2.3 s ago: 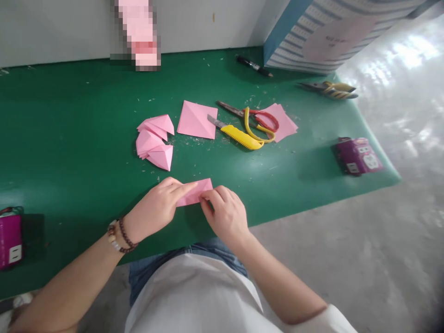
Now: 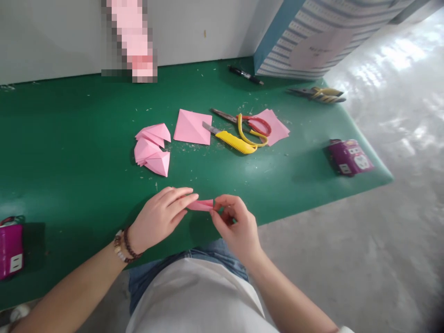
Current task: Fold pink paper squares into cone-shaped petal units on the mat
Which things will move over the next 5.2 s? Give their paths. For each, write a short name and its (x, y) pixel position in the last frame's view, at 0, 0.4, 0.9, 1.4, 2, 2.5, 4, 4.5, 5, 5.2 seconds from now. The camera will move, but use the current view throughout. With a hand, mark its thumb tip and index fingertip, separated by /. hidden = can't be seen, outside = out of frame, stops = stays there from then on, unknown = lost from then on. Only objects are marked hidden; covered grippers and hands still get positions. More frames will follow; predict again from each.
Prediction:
pink paper square: (194, 204) (192, 203) (199, 198) (190, 200) (192, 195) (191, 193) (194, 192) stops
left hand: (184, 206)/(198, 195) (188, 209)/(200, 204) (184, 209)/(192, 213) (181, 212)/(188, 210) (186, 211)/(184, 213) (178, 202)/(192, 198) (186, 209)/(197, 197) stops
right hand: (214, 211)/(215, 203) (208, 212)/(205, 210) (223, 202)/(219, 204) (207, 215)/(195, 213) (210, 199)/(205, 196) (205, 187)/(199, 187) (205, 185)/(199, 184) (215, 205)/(213, 204) (200, 227)/(202, 225) (206, 223)/(209, 220)

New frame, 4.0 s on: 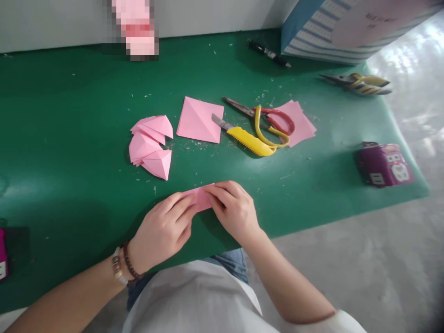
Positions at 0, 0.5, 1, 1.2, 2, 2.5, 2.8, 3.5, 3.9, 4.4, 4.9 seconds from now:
pink paper square: (198, 199) (199, 200) (199, 200) (199, 200) (196, 202) (198, 199) (199, 202) (202, 208) (203, 206) (203, 204) (203, 200)
left hand: (188, 219)/(201, 206) (191, 217)/(201, 207) (189, 213)/(199, 207) (188, 212)/(200, 205) (174, 206)/(204, 194) (179, 208)/(202, 198) (183, 210)/(201, 201) (184, 212)/(198, 207) (184, 215)/(195, 214) (193, 222)/(204, 213) (191, 219)/(201, 210)
right hand: (211, 192)/(203, 190) (223, 221)/(221, 222) (203, 244)/(206, 244) (210, 239)/(215, 239) (206, 206)/(206, 213) (181, 214)/(181, 220) (214, 206)/(218, 193) (224, 219)/(221, 222) (218, 217)/(219, 202) (220, 228)/(209, 227) (220, 227)/(208, 227)

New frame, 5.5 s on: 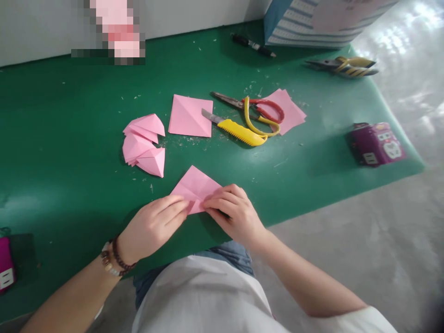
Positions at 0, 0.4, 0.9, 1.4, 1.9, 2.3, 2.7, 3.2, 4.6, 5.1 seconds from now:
left hand: (182, 216)/(191, 210) (191, 224)/(199, 211) (192, 224)/(197, 208) (192, 224)/(197, 208) (191, 222)/(200, 207) (191, 223)/(198, 208) (191, 223)/(200, 206) (190, 224)/(199, 208) (173, 215)/(196, 197) (190, 225)/(193, 206)
right hand: (206, 205)/(203, 208) (206, 204)/(199, 205) (206, 202)/(199, 202) (207, 202)/(200, 202) (208, 203)/(200, 202) (209, 247)/(205, 238) (212, 243)/(207, 229) (231, 227)/(232, 224) (223, 198)/(216, 194) (223, 202)/(216, 204)

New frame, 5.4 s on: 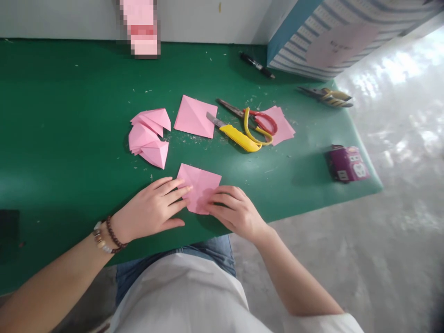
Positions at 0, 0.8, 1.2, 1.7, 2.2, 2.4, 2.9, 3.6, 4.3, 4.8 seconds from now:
left hand: (186, 219)/(189, 203) (183, 218)/(190, 208) (186, 223)/(198, 204) (185, 223)/(197, 207) (185, 227)/(199, 206) (184, 227)/(198, 207) (180, 229)/(196, 212) (180, 231)/(195, 210) stops
right hand: (211, 209)/(204, 208) (202, 194)/(199, 195) (201, 194)/(199, 194) (201, 192)/(198, 194) (201, 193)/(196, 192) (201, 191)/(197, 192) (201, 192)/(198, 192) (201, 192)/(197, 193) (201, 237)/(202, 231) (218, 219)/(223, 215)

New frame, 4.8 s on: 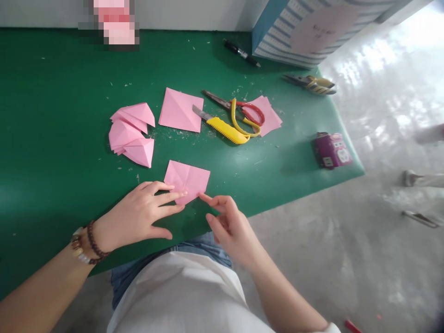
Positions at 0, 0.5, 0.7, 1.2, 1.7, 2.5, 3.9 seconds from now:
left hand: (169, 230)/(183, 209) (172, 239)/(187, 191) (173, 241)/(187, 190) (172, 238)/(185, 193) (171, 226)/(179, 205) (173, 227)/(179, 201) (173, 227)/(190, 197)
right hand: (209, 215)/(213, 211) (200, 193)/(200, 195) (191, 200)/(190, 204) (202, 194)/(196, 190) (205, 198)/(197, 201) (190, 190)/(188, 190) (189, 189)/(187, 189)

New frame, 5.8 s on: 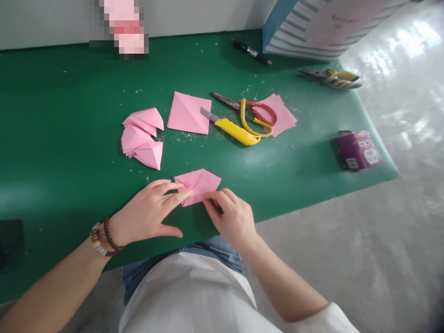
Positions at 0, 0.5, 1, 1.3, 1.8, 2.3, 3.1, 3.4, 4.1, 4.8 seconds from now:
left hand: (182, 232)/(193, 193) (184, 237)/(191, 190) (182, 231)/(193, 207) (183, 233)/(190, 206) (182, 226)/(185, 206) (187, 232)/(193, 207) stops
right hand: (207, 198)/(205, 200) (188, 202)/(188, 206) (230, 181)/(217, 180) (216, 192)/(208, 193) (215, 196)/(205, 199) (205, 197)/(199, 194) (202, 188)/(202, 191) (202, 188)/(203, 191) (202, 187)/(204, 191) (215, 208)/(217, 211)

